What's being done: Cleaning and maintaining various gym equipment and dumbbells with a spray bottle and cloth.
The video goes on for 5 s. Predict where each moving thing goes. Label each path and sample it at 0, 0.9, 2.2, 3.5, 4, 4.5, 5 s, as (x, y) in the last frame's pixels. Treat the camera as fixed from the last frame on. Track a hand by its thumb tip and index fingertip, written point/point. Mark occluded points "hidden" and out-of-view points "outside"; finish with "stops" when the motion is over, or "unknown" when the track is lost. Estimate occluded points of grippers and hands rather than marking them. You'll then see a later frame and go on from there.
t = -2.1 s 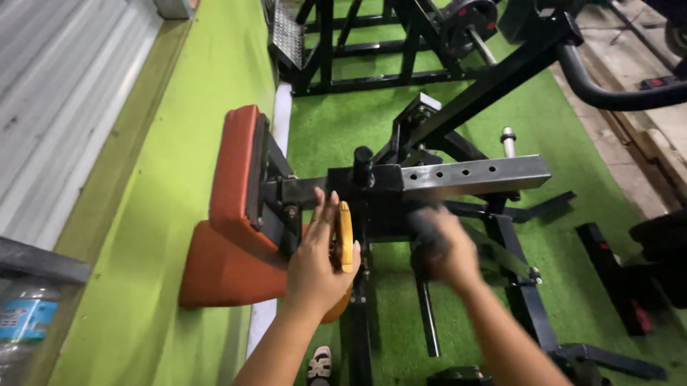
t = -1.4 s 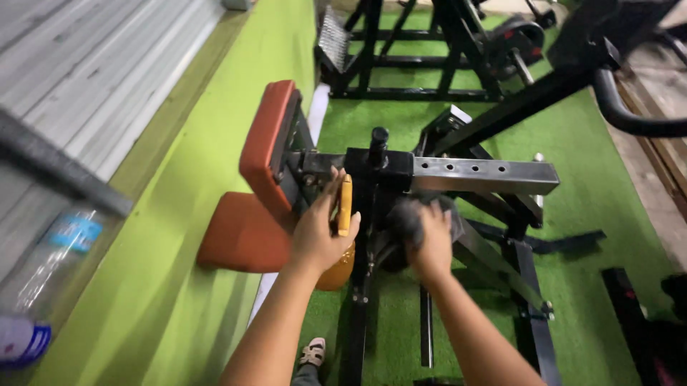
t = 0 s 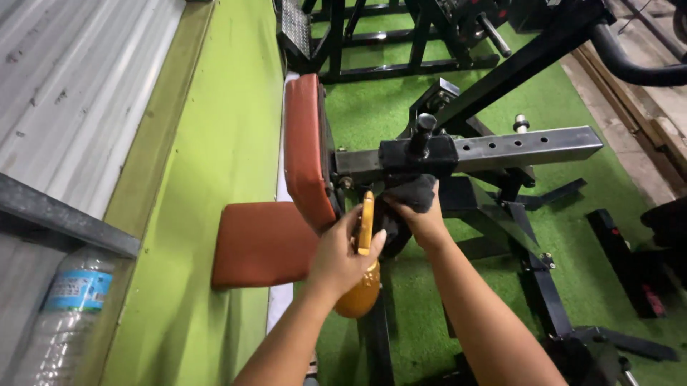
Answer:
gold spray bottle: (360, 273) (350, 292) (354, 299) (354, 296) (354, 292) (355, 283) (311, 294)
dark gray cloth: (406, 206) (403, 203) (415, 222) (426, 249) (397, 252) (394, 235) (361, 254)
left hand: (385, 235)/(368, 207) (372, 252)/(359, 220) (375, 267)/(364, 243) (373, 265)/(362, 247) (371, 262)/(361, 244) (368, 252)/(359, 231) (317, 257)/(305, 241)
right hand: (389, 200)/(412, 177) (407, 231)/(394, 213) (405, 237)/(400, 224) (452, 231)/(437, 226) (407, 233)/(402, 233) (402, 229)/(405, 210) (365, 248)/(376, 226)

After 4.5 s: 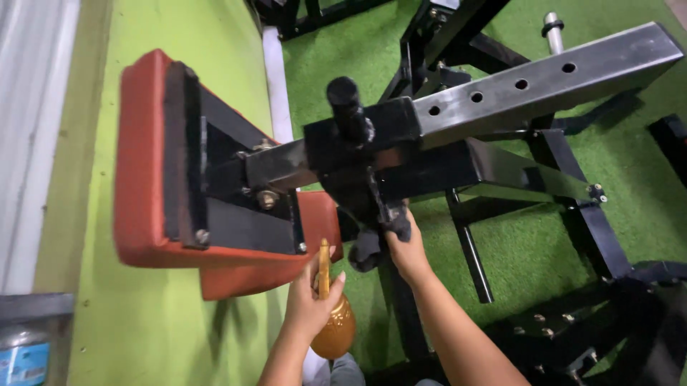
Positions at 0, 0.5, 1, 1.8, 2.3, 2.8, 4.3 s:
gold spray bottle: (332, 317) (283, 336) (267, 299) (265, 300) (253, 314) (281, 325) (274, 337)
dark gray cloth: (378, 238) (341, 268) (354, 230) (355, 232) (352, 234) (354, 233) (273, 232)
left hand: (343, 277)/(330, 250) (284, 291)/(270, 270) (277, 274)/(254, 261) (269, 274)/(252, 260) (257, 290)/(241, 272) (290, 302)/(281, 292) (279, 307)/(268, 284)
right hand: (386, 230)/(387, 206) (345, 261)/(354, 233) (336, 264)/(351, 228) (340, 264)/(353, 232) (338, 265)/(350, 235) (341, 268)/(350, 236) (266, 258)/(245, 226)

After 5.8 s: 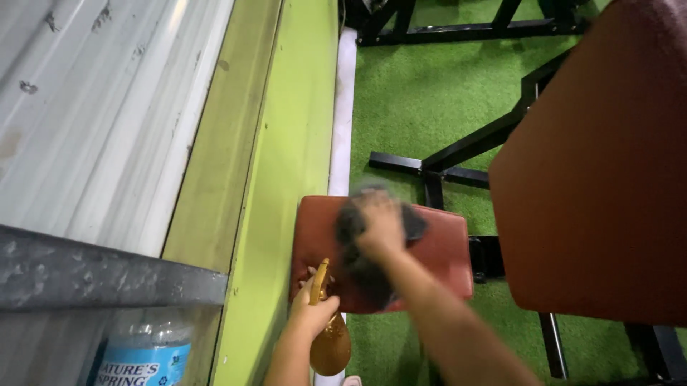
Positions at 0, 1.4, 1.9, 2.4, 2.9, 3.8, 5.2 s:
gold spray bottle: (328, 332) (324, 329) (336, 361) (342, 359) (389, 347) (420, 320) (421, 325)
dark gray cloth: (374, 242) (418, 254) (361, 296) (393, 294) (433, 300) (446, 249) (488, 276)
left hand: (335, 297)/(323, 268) (330, 300)/(324, 282) (340, 337)/(321, 309) (345, 336)/(321, 300) (390, 325)/(382, 296) (424, 297)/(413, 287) (432, 298)/(422, 283)
right hand: (363, 233)/(357, 198) (429, 259)/(415, 229) (340, 328)/(330, 294) (402, 316)/(393, 283) (448, 299)/(471, 285) (453, 272)/(456, 240) (479, 285)/(480, 267)

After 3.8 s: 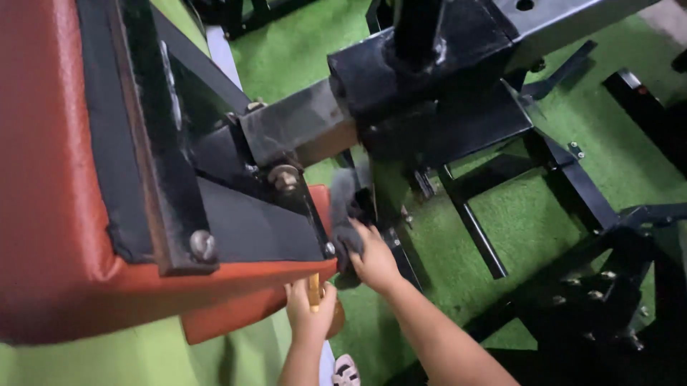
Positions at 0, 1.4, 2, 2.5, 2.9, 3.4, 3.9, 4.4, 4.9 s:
gold spray bottle: (324, 311) (324, 316) (328, 315) (329, 310) (326, 306) (309, 288) outside outside outside
dark gray cloth: (345, 231) (383, 254) (413, 238) (412, 227) (402, 224) (393, 241) (433, 284) (442, 226) (473, 220)
left hand: (326, 286)/(316, 278) (333, 286)/(323, 271) (337, 287)/(331, 264) (335, 284)/(329, 263) (332, 279)/(321, 259) (316, 263)/(304, 238) (363, 366)/(352, 316) outside outside/(81, 334)
right hand: (353, 253)/(353, 218) (375, 266)/(374, 246) (419, 239)/(419, 227) (382, 244)/(412, 226) (372, 241)/(396, 219) (389, 269)/(397, 241) (453, 286)/(442, 265) (553, 222)/(446, 171) unknown

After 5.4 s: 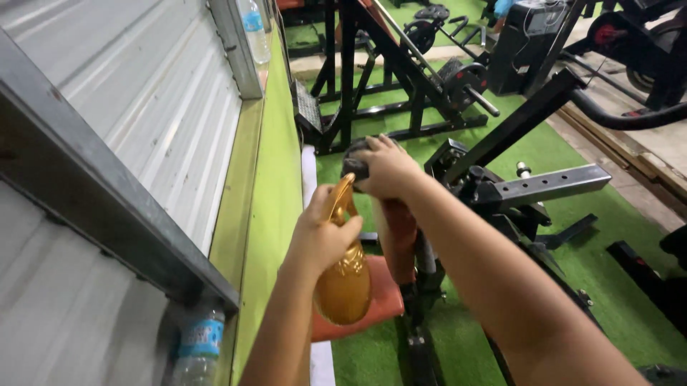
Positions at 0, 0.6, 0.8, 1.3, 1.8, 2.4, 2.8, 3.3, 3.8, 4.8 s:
gold spray bottle: (342, 268) (329, 279) (329, 285) (331, 287) (336, 280) (327, 281) (329, 282) (333, 283) (334, 285) (339, 265)
dark gray cloth: (367, 163) (402, 253) (372, 224) (404, 216) (402, 195) (381, 234) (398, 264) (382, 222) (404, 286) (403, 250)
left hand: (360, 220)/(343, 190) (343, 239)/(333, 204) (342, 242)/(330, 212) (343, 246)/(332, 211) (344, 241)/(332, 213) (334, 240)/(324, 213) (338, 245)/(326, 213) (341, 246)/(330, 217) (348, 251)/(337, 223) (348, 240)/(346, 186)
right hand: (354, 185)/(349, 153) (376, 194)/(376, 187) (361, 196)/(366, 180) (391, 253)/(389, 223) (384, 183)/(388, 161) (389, 262)/(383, 243) (392, 285)/(384, 261) (370, 237)/(370, 210) (390, 298)/(380, 289) (398, 276)/(398, 259)

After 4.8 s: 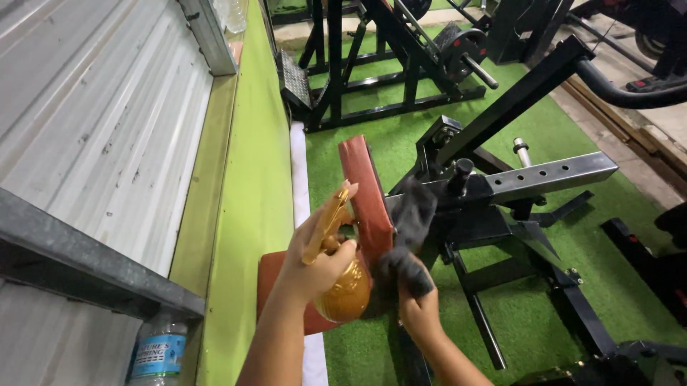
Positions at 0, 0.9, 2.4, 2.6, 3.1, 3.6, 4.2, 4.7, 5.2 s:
gold spray bottle: (340, 271) (338, 276) (334, 273) (337, 266) (343, 269) (364, 283) (433, 255) (430, 244) (435, 248)
dark gray cloth: (406, 247) (357, 175) (392, 217) (391, 204) (389, 195) (464, 265) (440, 174) (418, 194) (447, 213)
left hand: (350, 243)/(346, 184) (356, 247)/(356, 203) (342, 243)/(343, 192) (345, 239)/(345, 190) (347, 235)/(336, 183) (357, 249)/(351, 219) (435, 229)/(436, 199) (430, 227)/(424, 199) (437, 234)/(438, 208)
right hand: (401, 274)/(400, 256) (358, 172)/(353, 152) (393, 216)/(382, 192) (387, 213)/(381, 189) (392, 223)/(383, 200) (490, 219)/(471, 224) (420, 178)/(432, 145) (405, 145)/(395, 172) (423, 180)/(415, 177)

